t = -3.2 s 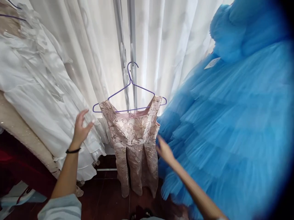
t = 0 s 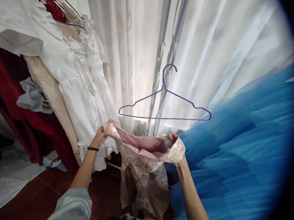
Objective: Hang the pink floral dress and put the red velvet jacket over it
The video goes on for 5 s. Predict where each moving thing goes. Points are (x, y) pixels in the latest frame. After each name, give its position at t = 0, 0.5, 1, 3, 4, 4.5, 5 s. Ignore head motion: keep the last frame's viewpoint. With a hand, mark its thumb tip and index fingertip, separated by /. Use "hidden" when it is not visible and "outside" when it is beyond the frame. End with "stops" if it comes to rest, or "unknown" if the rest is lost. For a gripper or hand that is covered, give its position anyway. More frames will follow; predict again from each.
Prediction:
red velvet jacket: hidden hidden hidden (145, 211) (189, 207) (158, 190) (154, 193)
pink floral dress: (143, 168) (153, 157) (166, 150) (155, 153) stops
left hand: (112, 130)/(111, 125) (131, 111)/(129, 106) (129, 105)/(127, 103) (148, 197)/(139, 200) (155, 194)/(151, 193) (136, 162)/(138, 162) (129, 167)/(128, 167)
right hand: (172, 143)/(170, 134) (196, 143)/(198, 142) (207, 106)/(208, 111) (150, 200)/(152, 203) (239, 189)/(227, 178) (186, 184)/(188, 188) (197, 177)/(195, 171)

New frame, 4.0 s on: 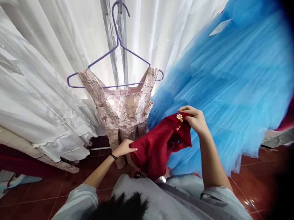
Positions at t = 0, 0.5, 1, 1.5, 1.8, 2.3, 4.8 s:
red velvet jacket: (158, 144) (138, 145) (135, 148) (122, 160) (117, 163) (129, 151) hidden
left hand: (136, 149)/(134, 149) (115, 134)/(117, 133) (109, 141)/(109, 141) (122, 151)/(121, 151) (118, 149)/(115, 149) (130, 143)/(128, 145) unknown
right hand: (183, 118)/(178, 115) (156, 132)/(157, 134) (161, 124)/(160, 121) (133, 163)/(127, 148) (135, 161)/(129, 157) (130, 162)/(127, 141) unknown

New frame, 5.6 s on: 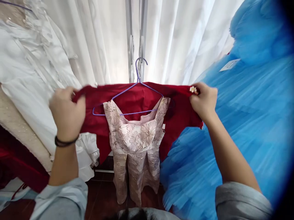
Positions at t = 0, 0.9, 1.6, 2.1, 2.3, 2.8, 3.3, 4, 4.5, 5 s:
red velvet jacket: (139, 103) (137, 120) (139, 121) (144, 122) (142, 122) (141, 120) (140, 124) (140, 122) (139, 121) (138, 122)
left hand: (85, 94)/(87, 97) (141, 123)/(136, 118) (112, 89)/(116, 86) (121, 118)/(125, 117) (121, 103)/(122, 107) (125, 95)/(128, 90) (137, 107)/(138, 105) (138, 93)/(139, 94) (138, 108)/(141, 109) (142, 108)/(144, 109)
right hand: (190, 95)/(186, 91) (142, 129)/(145, 120) (175, 96)/(170, 92) (165, 97)/(157, 88) (154, 99)/(150, 97) (158, 94)/(154, 89) (148, 111)/(149, 104) (145, 104)/(145, 104) (149, 110)/(150, 109) (147, 108)/(145, 108)

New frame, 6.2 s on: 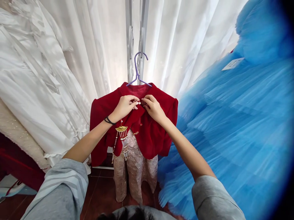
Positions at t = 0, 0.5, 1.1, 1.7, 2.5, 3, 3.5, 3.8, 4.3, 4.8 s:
left hand: (138, 102)/(141, 101) (139, 102)/(140, 103) (134, 99)/(134, 97) (136, 103)/(135, 99) (134, 103)/(139, 102) (134, 108)/(136, 110) (134, 109)/(135, 110) stops
right hand: (145, 103)/(140, 99) (145, 102)/(141, 101) (133, 100)/(133, 98) (136, 101)/(133, 99) (138, 103)/(134, 104) (138, 105)/(135, 108) (140, 105)/(136, 108) (140, 106)/(138, 109) (138, 110)/(138, 109) (140, 110)/(137, 110)

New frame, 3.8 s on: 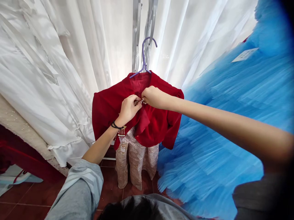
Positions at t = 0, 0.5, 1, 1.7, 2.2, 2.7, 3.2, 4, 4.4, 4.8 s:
left hand: (140, 103)/(141, 104) (142, 104)/(142, 105) (142, 103)/(142, 104) (143, 105)/(144, 104) (138, 104)/(143, 104) (142, 97)/(141, 95) (140, 100)/(140, 98) (140, 100)/(140, 97) (140, 101)/(142, 101) (140, 102)/(142, 102)
right hand: (146, 99)/(144, 103) (144, 103)/(144, 102) (147, 103)/(143, 103) (146, 103)/(145, 105) (146, 103)/(144, 100) (149, 98)/(148, 95) (146, 100)/(145, 97) (143, 100)/(143, 99) (145, 100)/(141, 102) (145, 101)/(142, 105)

